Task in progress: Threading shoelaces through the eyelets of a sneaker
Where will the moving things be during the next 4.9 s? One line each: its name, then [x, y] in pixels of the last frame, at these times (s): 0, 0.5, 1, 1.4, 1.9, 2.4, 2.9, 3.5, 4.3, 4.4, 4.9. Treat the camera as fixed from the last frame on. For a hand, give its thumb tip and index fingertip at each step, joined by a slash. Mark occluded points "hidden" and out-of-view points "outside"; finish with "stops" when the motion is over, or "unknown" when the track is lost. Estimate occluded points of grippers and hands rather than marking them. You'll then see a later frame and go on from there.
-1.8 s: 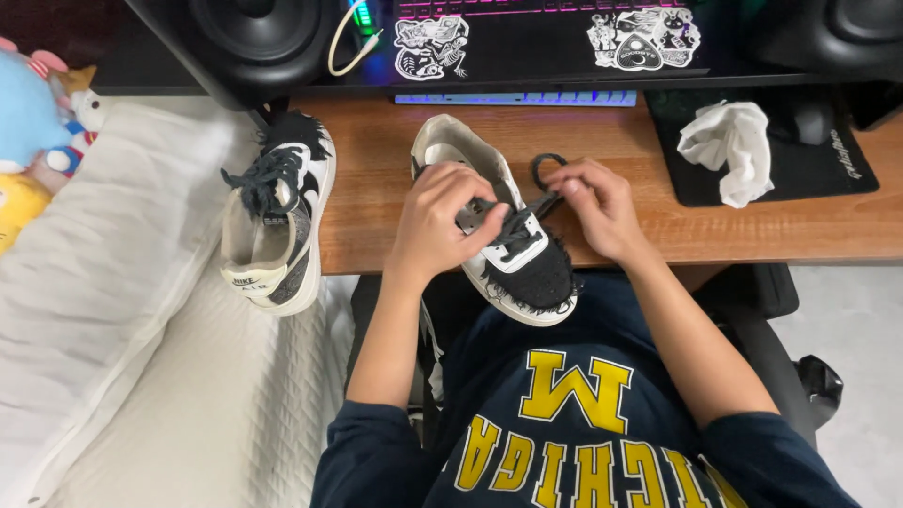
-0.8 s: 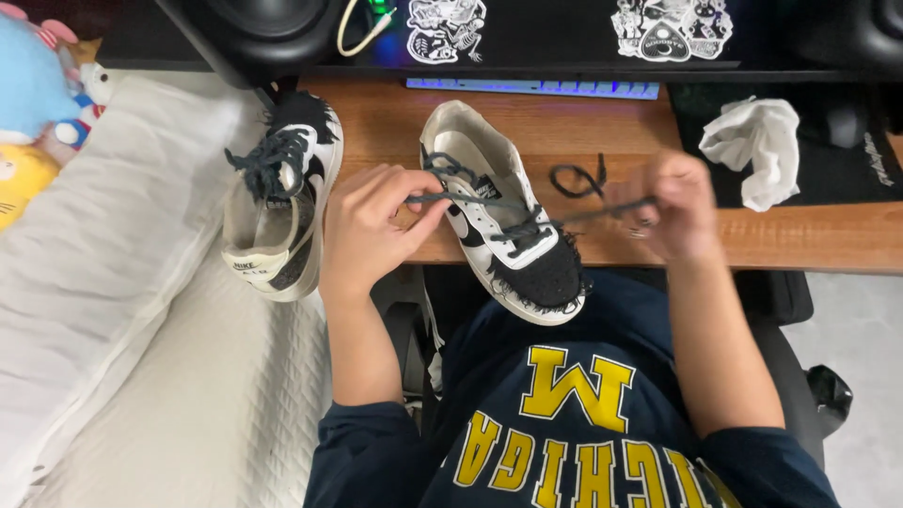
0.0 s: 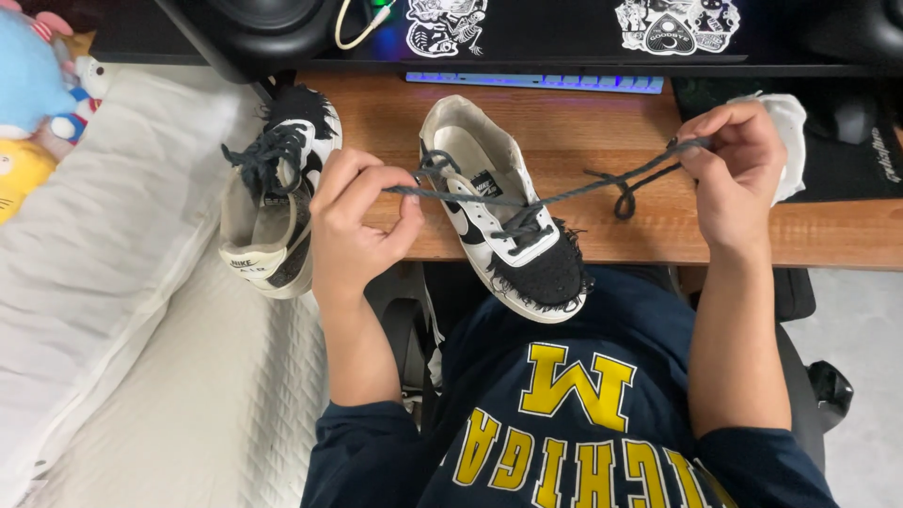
dark grey shoelace: [536, 206] [535, 210] [534, 208] [534, 205] [539, 208] [528, 204] [515, 222] [520, 214] [607, 207] stops
left hand: [406, 188]/[410, 186] [417, 194]/[411, 191] [416, 192]/[399, 198] [377, 203]/[344, 213] [497, 250]/[486, 242] [443, 218]/[437, 216] [424, 239]/[418, 228] [461, 212]/[487, 199] [452, 222]/[440, 221] [455, 232]/[439, 228] [470, 234]/[451, 235]
right hand: [686, 150]/[706, 134] [706, 146]/[722, 133] [648, 136]/[653, 123] [655, 143]/[665, 130] [460, 310]/[461, 288] [654, 161]/[614, 171] [545, 70]/[560, 29] [490, 265]/[494, 284] [496, 222]/[496, 205] [490, 223]/[492, 202] [503, 217]/[491, 207]

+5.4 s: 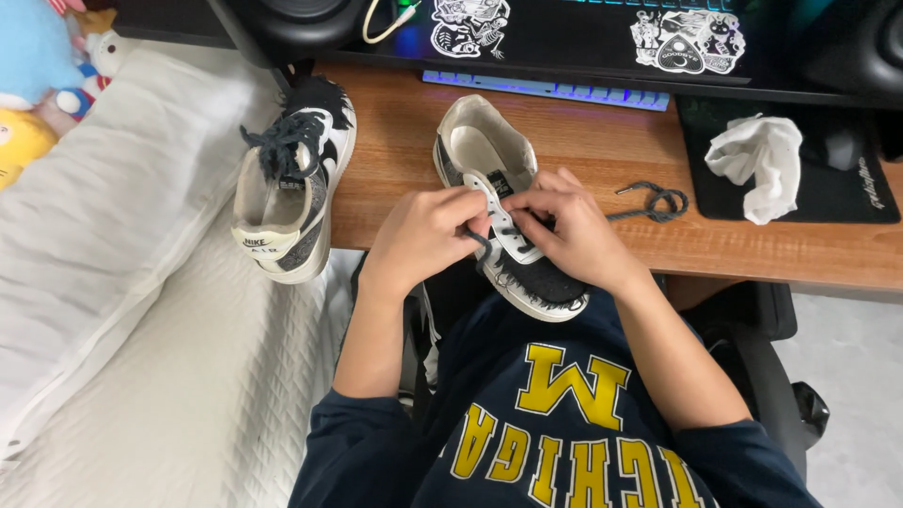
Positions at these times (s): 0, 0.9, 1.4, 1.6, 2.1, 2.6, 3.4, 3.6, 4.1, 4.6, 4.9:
dark grey shoelace: [624, 214] [628, 215] [627, 215] [628, 215] [542, 222] [546, 223] [546, 218] [551, 224] [524, 224] [511, 225] [514, 226]
left hand: [481, 227]/[468, 230] [492, 219]/[475, 224] [511, 219]/[499, 202] [509, 225]/[501, 202] [496, 194]/[496, 194] [507, 200]/[496, 197] [514, 202]/[491, 197] [515, 203]/[490, 197] [505, 201]/[492, 198] [498, 198]/[499, 190] [496, 200]/[494, 197]
right hand: [515, 219]/[506, 210] [510, 222]/[500, 205] [509, 212]/[513, 201] [518, 205]/[517, 195] [478, 313]/[485, 277] [474, 306]/[493, 264] [547, 372]/[558, 339] [590, 294]/[613, 280] [519, 189]/[522, 172] [501, 218]/[503, 210] [502, 206]/[504, 201]

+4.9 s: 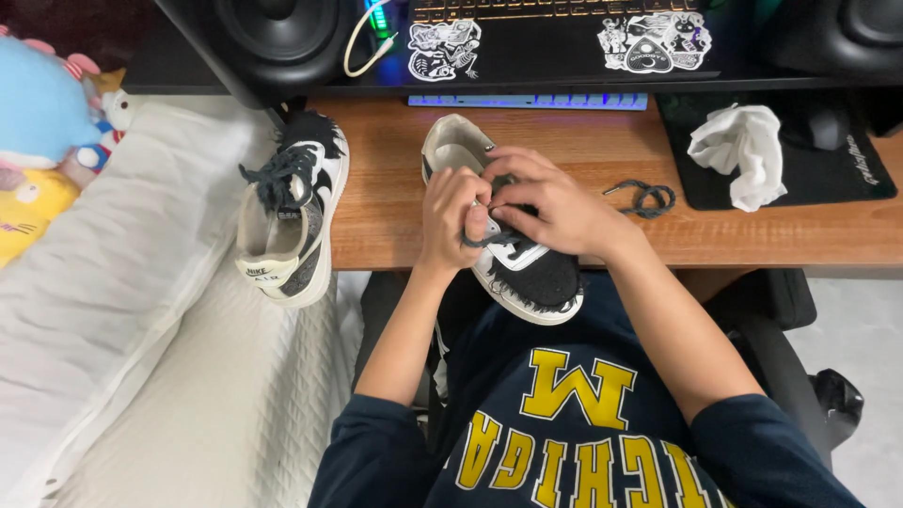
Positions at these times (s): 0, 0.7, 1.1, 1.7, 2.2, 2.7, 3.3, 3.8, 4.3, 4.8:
dark grey shoelace: [505, 233] [524, 215] [529, 216] [528, 218] [510, 221] [506, 232] [523, 217] [507, 227] [509, 228] [521, 222]
left hand: [483, 209]/[485, 207] [471, 209]/[486, 207] [468, 208]/[485, 206] [471, 209]/[486, 206] [472, 209]/[486, 207] [474, 209]/[485, 206] [478, 205]/[485, 208] [482, 203]/[485, 208] [500, 211]/[487, 207] [491, 241]/[485, 214]
right hand: [493, 214]/[494, 210] [582, 136]/[567, 142] [595, 134]/[585, 141] [653, 121]/[642, 122] [492, 207]/[493, 186] [495, 211]/[495, 206] [576, 140]/[571, 139] [494, 213]/[496, 194] [504, 201]/[504, 198] [528, 183]/[525, 182]

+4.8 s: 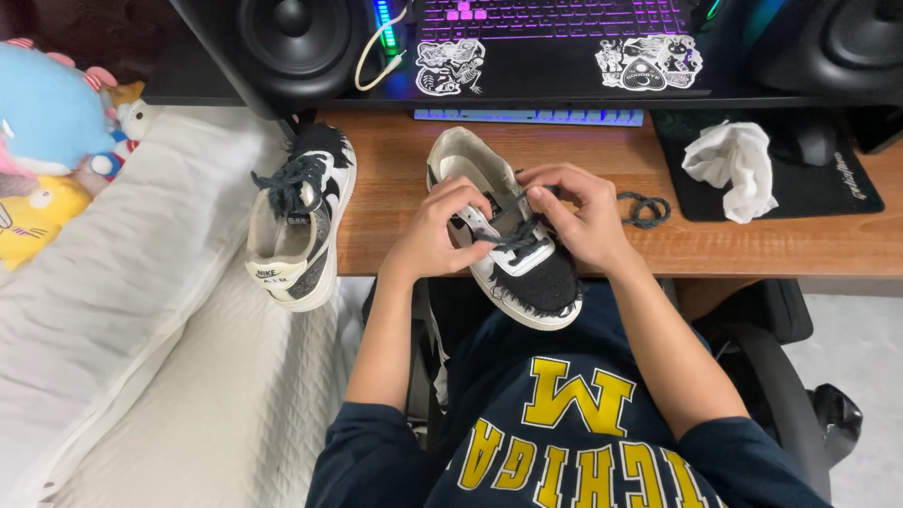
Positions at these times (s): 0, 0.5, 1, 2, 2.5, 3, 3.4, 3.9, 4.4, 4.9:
left hand: [493, 246]/[487, 219] [494, 243]/[487, 218] [508, 230]/[500, 210] [488, 203]/[486, 209] [476, 203]/[473, 204] [482, 200]/[498, 191] [511, 206]/[491, 196] [509, 214]/[504, 215] [513, 212]/[504, 205] [512, 209]/[505, 207]
right hand: [529, 190]/[526, 190] [564, 170]/[557, 171] [583, 174]/[577, 188] [609, 135]/[594, 124] [559, 150]/[548, 64] [619, 213]/[614, 195] [603, 186]/[609, 180] [537, 207]/[534, 196] [529, 201]/[528, 195] [530, 203]/[529, 187]

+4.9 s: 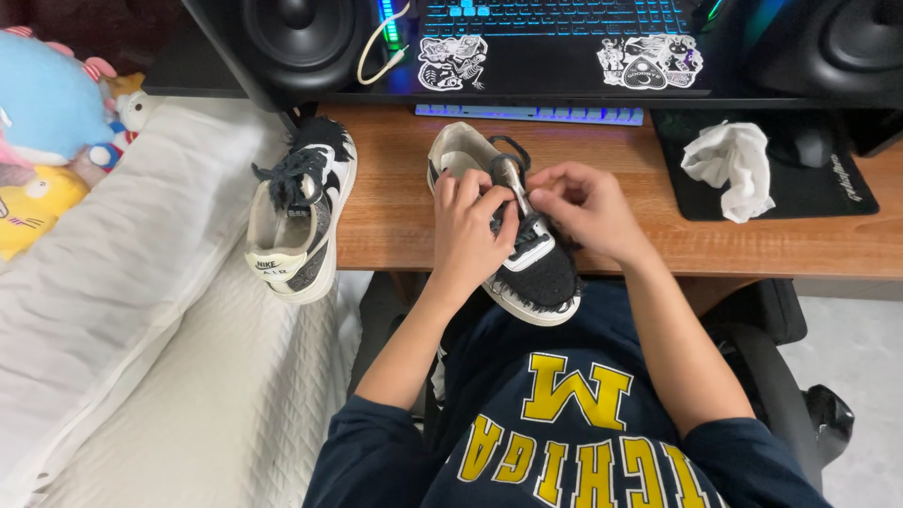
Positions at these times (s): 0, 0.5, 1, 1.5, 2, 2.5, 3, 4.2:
dark grey shoelace: [529, 222] [533, 214] [531, 214] [509, 202] [496, 197] stops
left hand: [514, 205]/[507, 203] [501, 197]/[499, 207] [492, 191]/[492, 201] [481, 184]/[479, 193] [414, 169]/[419, 175] [355, 159]/[366, 170] [475, 189]/[452, 163] [434, 169]/[427, 161]
right hand: [531, 200]/[531, 184] [700, 131]/[661, 109] [604, 169]/[612, 157] [505, 221]/[501, 186] [507, 219]/[503, 185] [510, 219]/[507, 183] [508, 218]/[506, 180] [515, 212]/[512, 181]

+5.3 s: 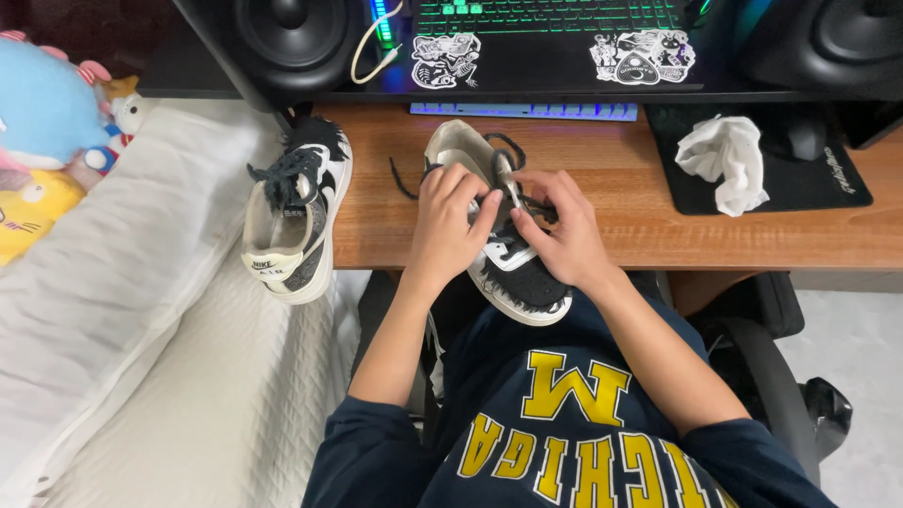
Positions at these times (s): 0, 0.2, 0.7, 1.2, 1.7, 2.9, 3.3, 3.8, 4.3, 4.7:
dark grey shoelace: [511, 219] [512, 223] [510, 221] [504, 213] [503, 216] [501, 216] [491, 212] [499, 224] stops
left hand: [498, 196]/[482, 203] [489, 186]/[479, 200] [447, 168]/[454, 183] [428, 175]/[415, 202] [407, 163]/[401, 192] [408, 165]/[396, 189] [476, 216]/[464, 184] [473, 236]/[474, 224] stops
right hand: [509, 211]/[513, 174] [520, 209]/[524, 183] [536, 195]/[534, 180] [522, 204]/[519, 190] [546, 197]/[531, 184] [535, 206]/[510, 187] [503, 219]/[497, 192] [521, 216]/[514, 208] [523, 212]/[525, 207] [519, 210]/[514, 203]

